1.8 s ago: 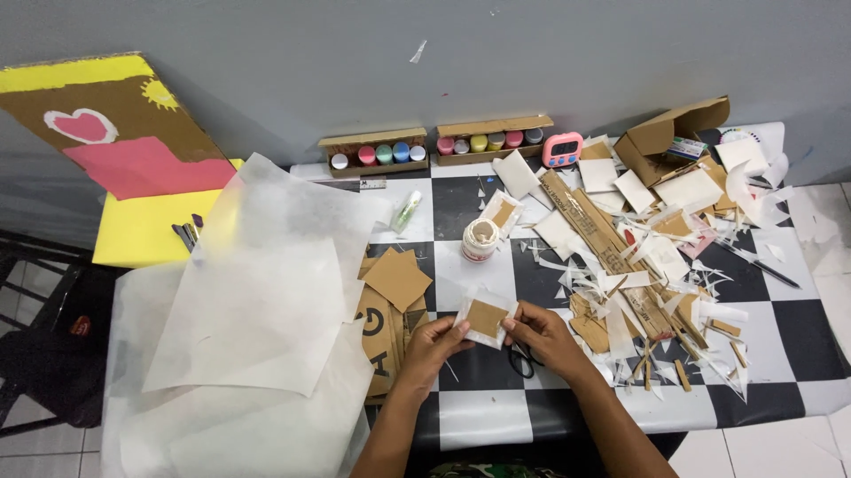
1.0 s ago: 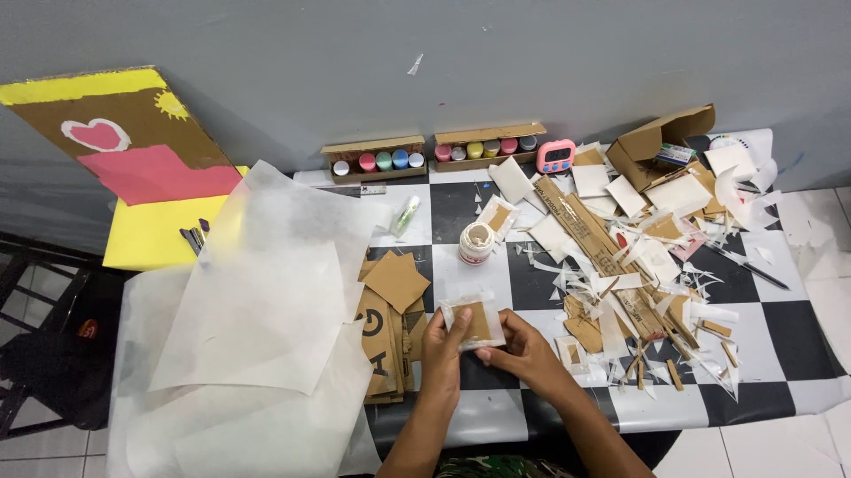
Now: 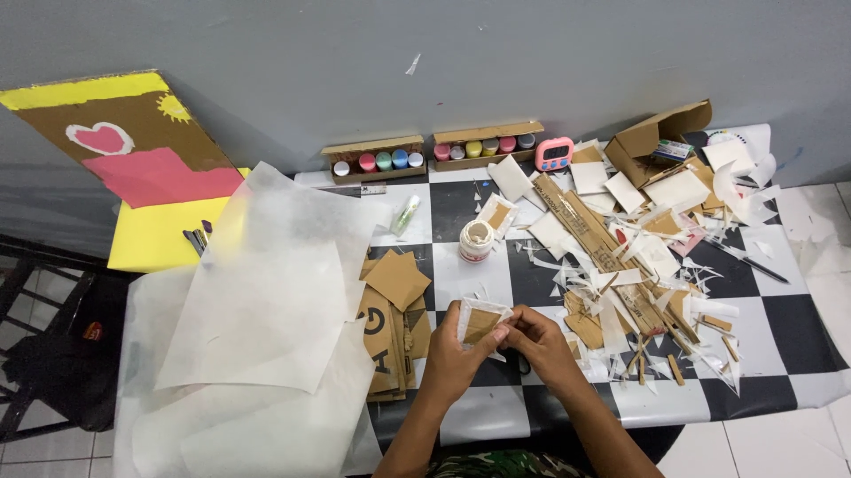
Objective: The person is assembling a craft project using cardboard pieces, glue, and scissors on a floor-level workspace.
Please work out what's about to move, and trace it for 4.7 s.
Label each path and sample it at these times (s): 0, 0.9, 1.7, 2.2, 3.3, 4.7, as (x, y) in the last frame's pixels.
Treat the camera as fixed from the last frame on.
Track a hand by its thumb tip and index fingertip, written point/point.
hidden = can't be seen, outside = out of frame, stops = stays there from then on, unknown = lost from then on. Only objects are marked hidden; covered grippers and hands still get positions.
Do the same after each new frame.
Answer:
cardboard square with white paper border: (481, 325) (472, 325) (474, 326) (464, 316) (454, 313) (449, 301)
black-handled scissors: (519, 357) (519, 357) (519, 357) (519, 357) (489, 323) (502, 340)
left hand: (501, 333)/(487, 316) (490, 324)/(472, 311) (485, 321)/(476, 313) (476, 328)/(463, 301) (469, 320)/(456, 301) (459, 307)/(448, 292)
right hand: (500, 331)/(499, 332) (495, 332)/(492, 315) (492, 332)/(494, 332) (493, 328)/(495, 328) (483, 343)/(482, 335) (517, 373)/(522, 349)

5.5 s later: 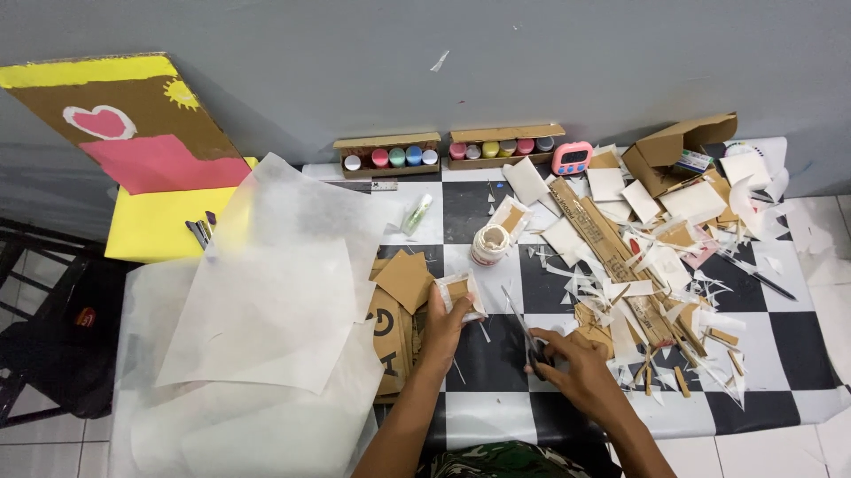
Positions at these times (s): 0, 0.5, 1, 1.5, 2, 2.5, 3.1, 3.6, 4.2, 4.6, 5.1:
cardboard square with white paper border: (459, 292) (458, 292) (460, 291) (460, 292) (462, 294) (467, 318) (470, 321) (472, 325) (471, 326) (471, 313) (466, 305)
black-handled scissors: (527, 333) (519, 339) (516, 333) (515, 335) (536, 331) (547, 334) (551, 332) (540, 335) (539, 336) (563, 319) (541, 330)
left hand: (469, 298)/(461, 280) (468, 297)/(460, 282) (469, 298)/(460, 286) (471, 297)/(461, 283) (469, 299)/(464, 284) (466, 335)/(468, 302) (463, 337)/(468, 320) (470, 342)/(476, 322) (466, 340)/(470, 322) (465, 326)/(467, 309) (472, 318)/(468, 293)
right hand: (530, 372)/(528, 335) (534, 371)/(526, 333) (533, 360)/(523, 326) (535, 360)/(525, 328) (546, 356)/(539, 327) (565, 365)/(551, 328) (565, 356)/(547, 324) (559, 353)/(541, 326) (552, 353)/(541, 329) (567, 339)/(556, 313) (546, 355)/(545, 334)

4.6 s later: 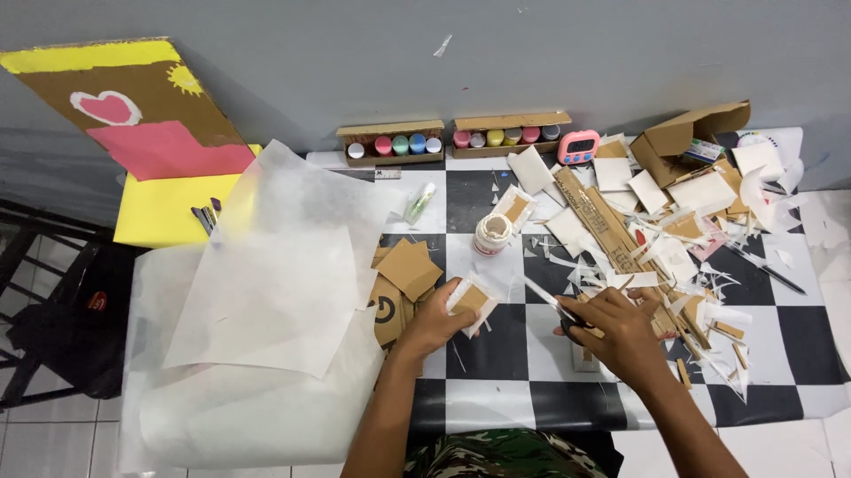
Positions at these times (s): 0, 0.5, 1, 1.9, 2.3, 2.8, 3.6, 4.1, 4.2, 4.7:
cardboard square with white paper border: (472, 303) (467, 294) (462, 301) (479, 308) (487, 306) (496, 304) (498, 305) (509, 315) stops
black-handled scissors: (557, 307) (537, 318) (536, 313) (540, 306) stops
white glue jar with red label: (492, 234) (492, 234) (492, 234) (492, 234) (492, 234) (492, 234) (492, 234) (492, 234) (492, 234) (498, 256)
left hand: (467, 316)/(468, 299) (473, 307)/(469, 283) (476, 305)/(465, 299) (482, 296)/(477, 296) (478, 298)/(476, 297) (485, 303)/(495, 303) (488, 302)/(494, 296) (495, 292)/(466, 254) (498, 276)/(460, 233) (499, 274)/(494, 233)
right hand: (569, 329)/(558, 302) (548, 345)/(547, 323) (551, 341)/(546, 313) (496, 311)/(497, 296) (503, 299)/(504, 292) (504, 287)/(504, 283) (487, 239)/(483, 232) (496, 239)/(495, 234) (496, 242)/(497, 236) (538, 270)/(536, 266)

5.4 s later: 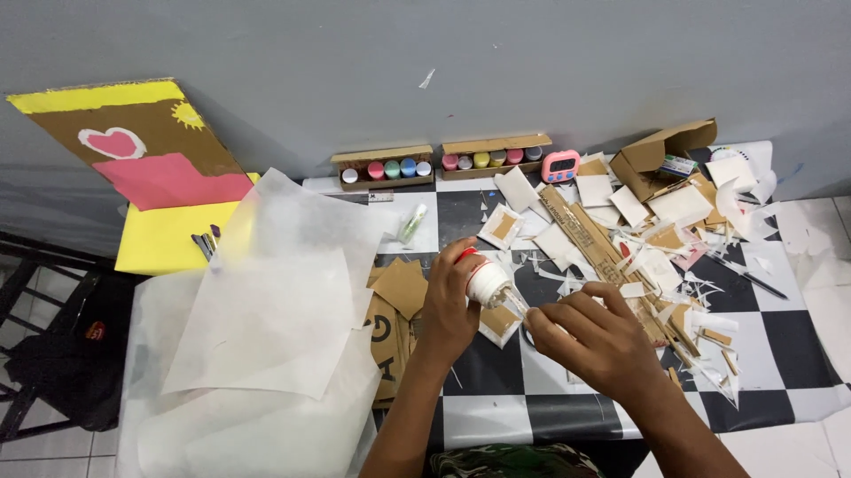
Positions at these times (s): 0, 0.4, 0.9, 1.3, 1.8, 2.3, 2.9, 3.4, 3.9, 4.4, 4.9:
white glue jar with red label: (484, 279) (481, 285) (493, 292) (488, 290) (484, 289) (481, 288) (490, 299) (495, 302) (491, 301) (490, 302) (477, 291)
thin glue spreader stick: (516, 305) (509, 309) (516, 316) (521, 315) (513, 318) (514, 310) (520, 313) (523, 327) (519, 329) (517, 329) (537, 306)
left hand: (481, 296)/(483, 259) (498, 298)/(479, 262) (511, 304)/(489, 270) (516, 304)/(481, 276) (512, 304)/(477, 275) (509, 298)/(470, 272) (523, 317)/(497, 273) (516, 310)/(495, 279) (521, 306)/(486, 282) (522, 310)/(486, 283) (516, 302)/(473, 266)
right hand: (532, 327)/(534, 319) (530, 322)/(537, 329) (530, 330)/(541, 342) (546, 324)/(553, 338) (528, 329)/(536, 344) (532, 321)/(541, 334) (535, 320)/(539, 328) (535, 342)/(541, 344) (536, 336)/(543, 353) (530, 339)/(542, 352) (582, 311)/(587, 322)

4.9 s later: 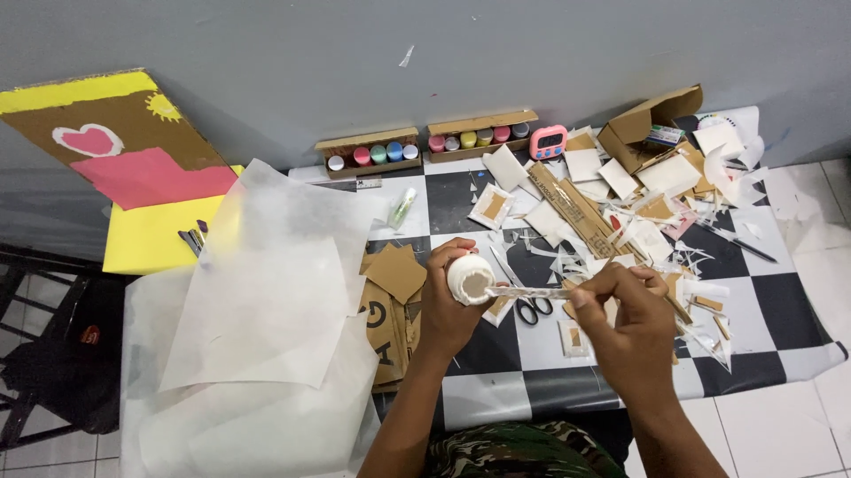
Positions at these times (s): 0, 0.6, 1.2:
white glue jar with red label: (469, 279) (459, 242) (459, 238)
thin glue spreader stick: (529, 292) (550, 279) (549, 291)
left hand: (508, 289)/(464, 254) (475, 261)/(450, 225) (493, 310)/(467, 275)
right hand: (574, 296)/(579, 306) (606, 286)/(593, 275) (588, 316)/(582, 310)

